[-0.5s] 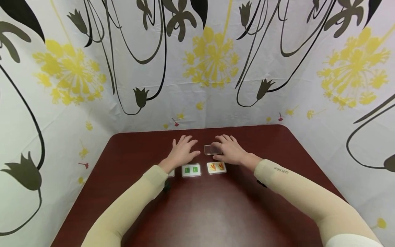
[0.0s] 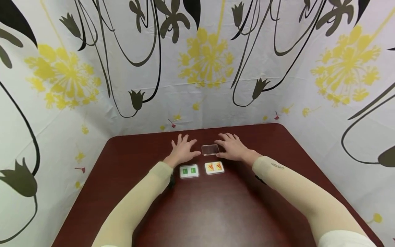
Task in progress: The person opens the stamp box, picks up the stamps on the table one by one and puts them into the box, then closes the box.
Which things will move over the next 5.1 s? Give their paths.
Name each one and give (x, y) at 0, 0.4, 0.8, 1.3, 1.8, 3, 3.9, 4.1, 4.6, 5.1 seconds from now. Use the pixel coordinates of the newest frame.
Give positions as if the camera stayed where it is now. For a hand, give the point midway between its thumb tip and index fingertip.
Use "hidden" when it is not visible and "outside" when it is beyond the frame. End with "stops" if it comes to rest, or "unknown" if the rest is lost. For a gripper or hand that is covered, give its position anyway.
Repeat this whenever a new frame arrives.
clear plastic box lid: (210, 150) (210, 150) (210, 150) (210, 151) (209, 149) (211, 154) (213, 165) (213, 166) stops
left hand: (202, 146) (206, 147) (208, 150) (209, 150) (208, 150) (210, 154) (213, 166) (213, 167) stops
right hand: (219, 149) (220, 148) (219, 149) (218, 150) (217, 149) (220, 153) (223, 164) (223, 166) stops

